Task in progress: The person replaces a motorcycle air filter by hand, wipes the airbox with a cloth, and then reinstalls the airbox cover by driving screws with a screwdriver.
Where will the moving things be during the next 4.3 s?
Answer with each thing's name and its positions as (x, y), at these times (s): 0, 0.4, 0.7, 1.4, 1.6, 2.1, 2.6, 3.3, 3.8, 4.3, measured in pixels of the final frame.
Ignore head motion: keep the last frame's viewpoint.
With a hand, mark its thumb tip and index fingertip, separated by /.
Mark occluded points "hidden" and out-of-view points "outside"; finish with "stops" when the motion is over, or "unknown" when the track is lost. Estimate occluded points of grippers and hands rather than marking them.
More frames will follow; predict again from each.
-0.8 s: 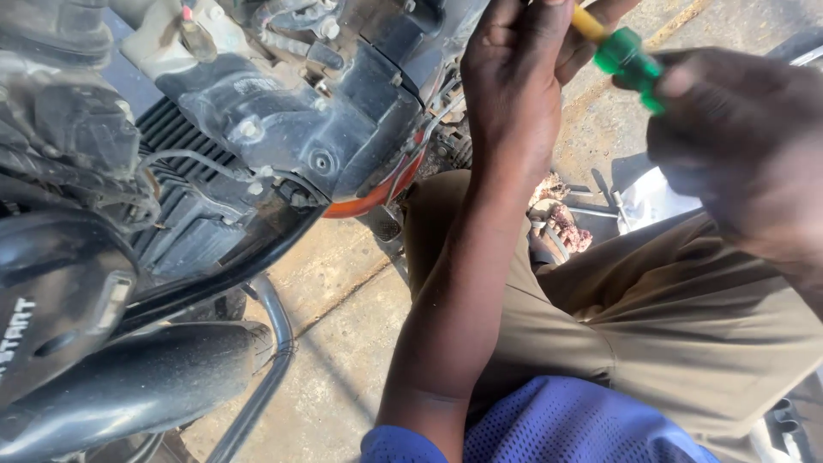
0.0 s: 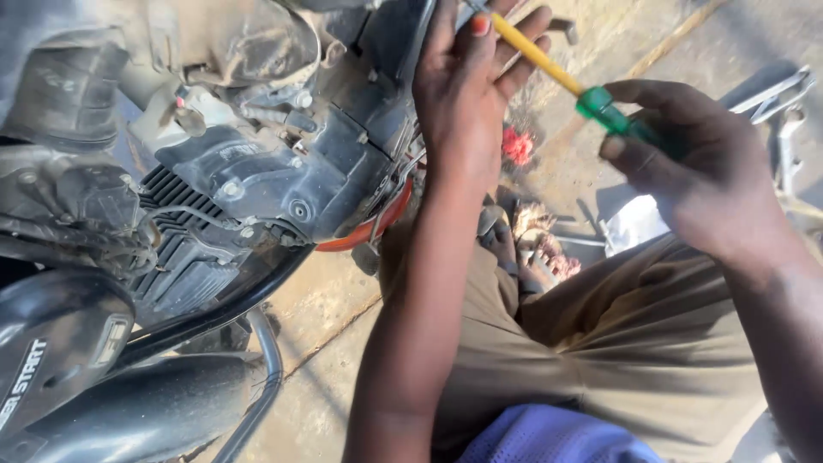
screwdriver with green handle and yellow shaft: (576, 90) (601, 33) (598, 33) (560, 87) (521, 123) (388, 93) (366, 77) outside outside outside
left hand: (472, 18)/outside outside outside (462, 2)/outside (382, 37)/outside outside (303, 57)/outside outside outside outside
right hand: (603, 137)/(602, 101) (630, 89)/(642, 37) (626, 80)/(638, 26) (597, 121)/(584, 90) (583, 200)/(576, 130) (429, 181)/(410, 100) (471, 166)/(403, 84) outside outside outside

